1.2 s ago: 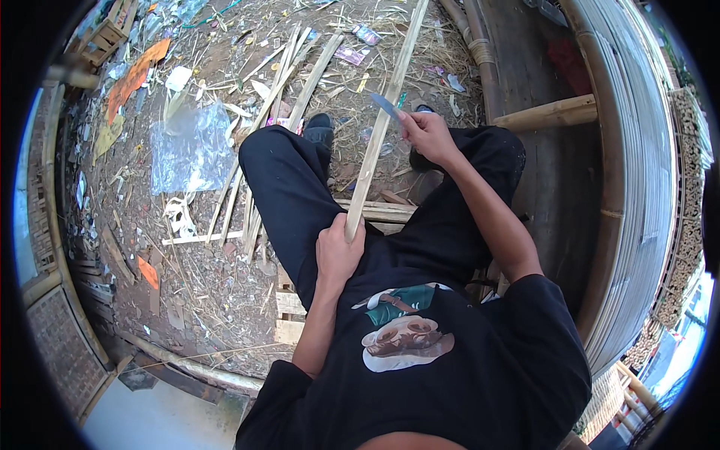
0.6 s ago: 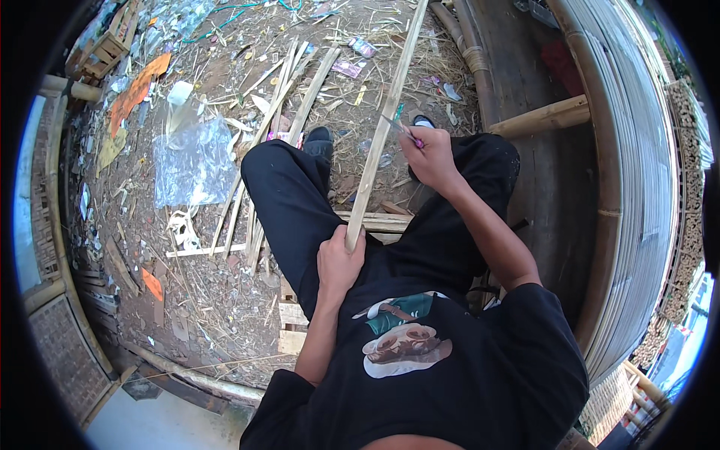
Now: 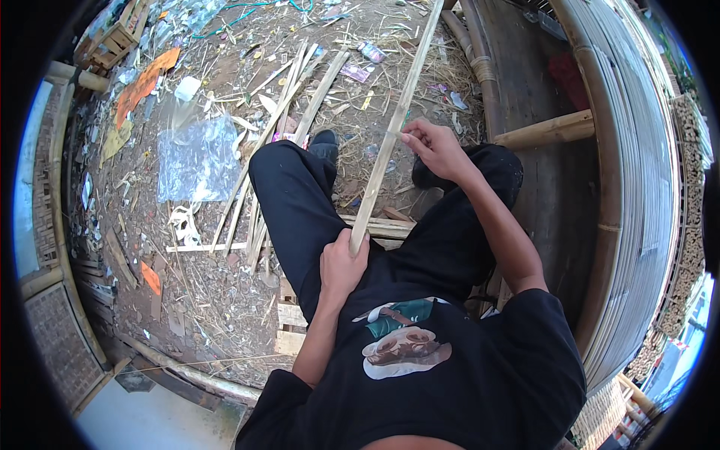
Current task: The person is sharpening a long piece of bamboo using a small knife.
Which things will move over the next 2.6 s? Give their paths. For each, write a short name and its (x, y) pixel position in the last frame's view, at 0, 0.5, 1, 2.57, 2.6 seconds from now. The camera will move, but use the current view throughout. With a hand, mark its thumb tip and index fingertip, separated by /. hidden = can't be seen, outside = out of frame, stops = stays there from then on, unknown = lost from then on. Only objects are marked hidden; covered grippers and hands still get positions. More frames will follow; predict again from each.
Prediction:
long bamboo strip: (395, 127) (396, 126) (391, 128) (366, 138) (366, 138)
small knife: (404, 136) (399, 128) (399, 114) (384, 140) (384, 139)
right hand: (404, 138)/(409, 135) (407, 131)/(413, 132) (406, 121)/(412, 133) (393, 143)/(396, 160) (392, 141)/(395, 158)

